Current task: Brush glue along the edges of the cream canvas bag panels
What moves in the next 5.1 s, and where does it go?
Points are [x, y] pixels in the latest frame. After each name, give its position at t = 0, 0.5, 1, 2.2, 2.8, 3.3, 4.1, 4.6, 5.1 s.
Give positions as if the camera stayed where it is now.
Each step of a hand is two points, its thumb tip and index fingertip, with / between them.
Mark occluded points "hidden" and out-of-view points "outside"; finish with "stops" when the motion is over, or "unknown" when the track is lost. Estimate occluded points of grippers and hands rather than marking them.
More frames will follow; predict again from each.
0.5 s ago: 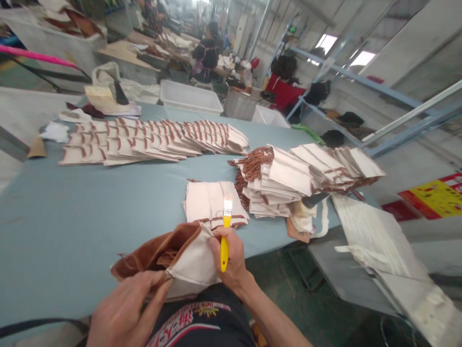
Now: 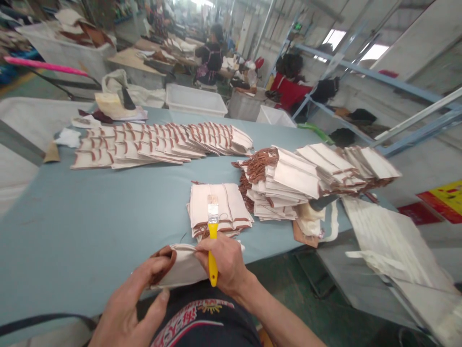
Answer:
yellow-handled glue brush: [213, 239] [216, 251] [211, 304] [198, 307] [220, 295] [205, 298] [223, 252] [283, 244] [308, 250]
cream canvas bag panel with brown trim: [186, 265] [169, 277] [151, 262] [153, 270] [154, 266] [159, 266] [200, 289] [251, 283] [275, 284]
left hand: [167, 281]/[172, 262] [163, 284]/[176, 273] [146, 301]/[150, 320] [146, 302]/[153, 321] [148, 295]/[161, 298] [149, 299]/[156, 313] [189, 279]/[195, 275] [245, 271]/[234, 264] [269, 269]/[259, 259]
right hand: [196, 251]/[194, 252] [200, 291]/[190, 262] [196, 315]/[192, 317] [196, 313]/[192, 339] [214, 293]/[205, 314] [207, 290]/[205, 301] [216, 250]/[216, 252] [282, 245]/[271, 245] [302, 256]/[289, 256]

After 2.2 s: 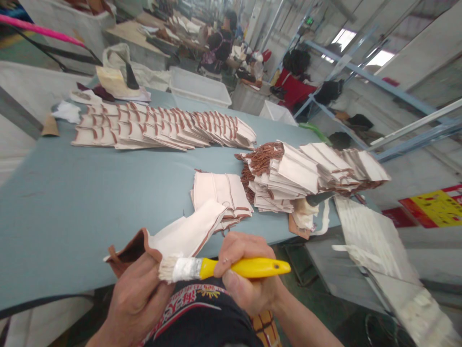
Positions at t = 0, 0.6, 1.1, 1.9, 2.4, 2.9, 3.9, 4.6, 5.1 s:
yellow-handled glue brush: [222, 268] [241, 259] [230, 259] [241, 225] [295, 221] [316, 228] [318, 229] [300, 225] [291, 204]
cream canvas bag panel with brown trim: [170, 241] [170, 238] [173, 238] [214, 259] [261, 257] [280, 259] [273, 254] [288, 253] [274, 240]
left hand: [164, 268]/[172, 284] [166, 263]/[177, 266] [166, 267]/[173, 279] [207, 248]/[206, 249] [259, 244]/[243, 241] [278, 245]/[265, 238] [281, 250]/[254, 233] [295, 249]/[271, 236] [279, 253]/[272, 256]
right hand: [219, 273]/[220, 291] [234, 258]/[230, 273] [233, 252]/[229, 262] [236, 222]/[233, 226] [296, 221]/[283, 223] [313, 231]/[300, 232] [322, 232]/[307, 233] [299, 227]/[284, 223] [293, 199]/[278, 200]

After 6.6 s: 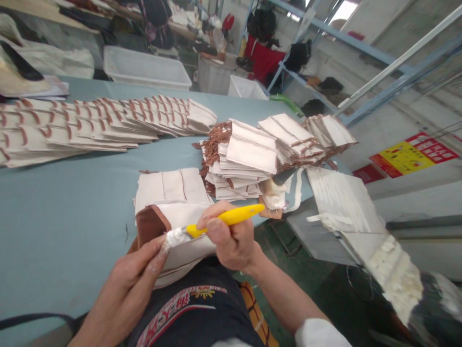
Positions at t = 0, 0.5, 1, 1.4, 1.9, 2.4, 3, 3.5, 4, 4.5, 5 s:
yellow-handled glue brush: [211, 224] [221, 211] [197, 286] [182, 320] [179, 281] [169, 248] [188, 200] [203, 231] [161, 259] [167, 236] [154, 231]
cream canvas bag panel with brown trim: [177, 241] [180, 249] [168, 269] [146, 324] [133, 338] [99, 344] [144, 261] [127, 312] [156, 305] [161, 306] [168, 300]
left hand: [180, 254]/[188, 247] [165, 244]/[174, 239] [157, 269]/[172, 247] [145, 300]/[161, 262] [123, 335]/[143, 281] [105, 311]/[135, 266] [132, 285]/[140, 270] [126, 272]/[132, 267] [148, 285]/[151, 269] [150, 282]/[157, 255] [149, 272]/[159, 260]
right hand: [202, 233]/[190, 240] [238, 203]/[217, 211] [188, 314]/[176, 297] outside/[161, 333] [167, 297]/[154, 279] [159, 252]/[148, 239] [182, 199]/[176, 193] [213, 222]/[200, 227] [114, 279]/[128, 272] [137, 253]/[145, 256] [110, 248]/[127, 240]

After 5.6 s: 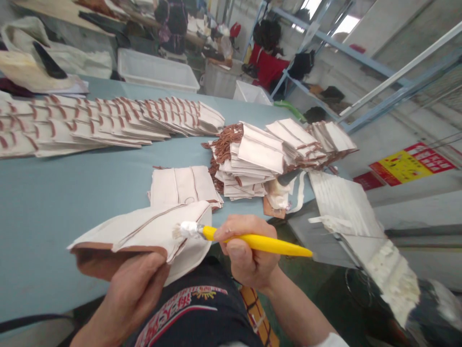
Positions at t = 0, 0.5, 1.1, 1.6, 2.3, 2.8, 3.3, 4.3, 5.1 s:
yellow-handled glue brush: [238, 239] [200, 310] [216, 279] [235, 206] [234, 192] [216, 262] [222, 245] [221, 252] [219, 235]
cream canvas bag panel with brown trim: [152, 241] [157, 244] [155, 243] [180, 246] [196, 248] [155, 281] [152, 256] [155, 252] [164, 252]
left hand: [160, 261]/[162, 278] [156, 267]/[167, 271] [157, 261]/[167, 270] [171, 248]/[173, 248] [169, 274]/[184, 256] [160, 272]/[165, 277] [151, 273]/[164, 266] [157, 266]/[167, 266] [164, 251]/[172, 254]
right hand: [225, 248]/[209, 247] outside/[167, 316] [200, 274]/[193, 285] [231, 205]/[217, 207] [232, 186]/[221, 189] [212, 261]/[201, 266] [216, 242]/[200, 251] [206, 258]/[192, 260] [224, 235]/[207, 242]

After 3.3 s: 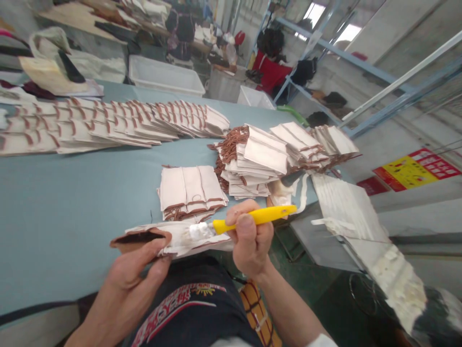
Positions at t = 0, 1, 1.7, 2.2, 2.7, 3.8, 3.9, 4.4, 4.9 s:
yellow-handled glue brush: [237, 223] [235, 231] [233, 217] [237, 237] [228, 217] [253, 227] [251, 225] [248, 217] [251, 216]
cream canvas bag panel with brown trim: [170, 239] [168, 237] [179, 239] [189, 257] [190, 245] [170, 246] [163, 249] [173, 250] [178, 233]
left hand: [170, 253]/[179, 249] [175, 246]/[182, 248] [181, 234]/[186, 239] [189, 252]/[193, 243] [187, 255]/[191, 234] [173, 269]/[180, 278] [175, 274]/[183, 284] [177, 268]/[185, 284] [172, 243]/[169, 239]
right hand: [233, 219]/[217, 229] [223, 233]/[209, 238] [238, 216]/[222, 225] [213, 231]/[204, 232] [216, 224]/[209, 228] [261, 212]/[247, 227] [257, 206]/[245, 227] [245, 199]/[241, 219] [234, 212]/[225, 209]

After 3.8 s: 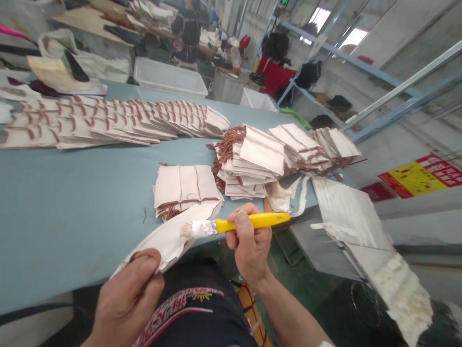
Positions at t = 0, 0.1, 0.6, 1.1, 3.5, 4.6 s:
yellow-handled glue brush: [234, 225] [231, 222] [232, 215] [234, 214] [91, 250] [234, 204]
cream canvas bag panel with brown trim: [165, 245] [157, 247] [167, 248] [174, 232] [21, 210] [21, 210]
left hand: [153, 266]/[160, 274] [155, 270]/[162, 281] [157, 265]/[163, 281] [157, 239]/[156, 236] [69, 284]/[89, 281] [181, 186]/[177, 195]
right hand: [241, 209]/[229, 224] [237, 203]/[228, 224] [230, 196]/[227, 217] [218, 209]/[208, 206] [81, 263]/[64, 261] [224, 209]/[220, 203]

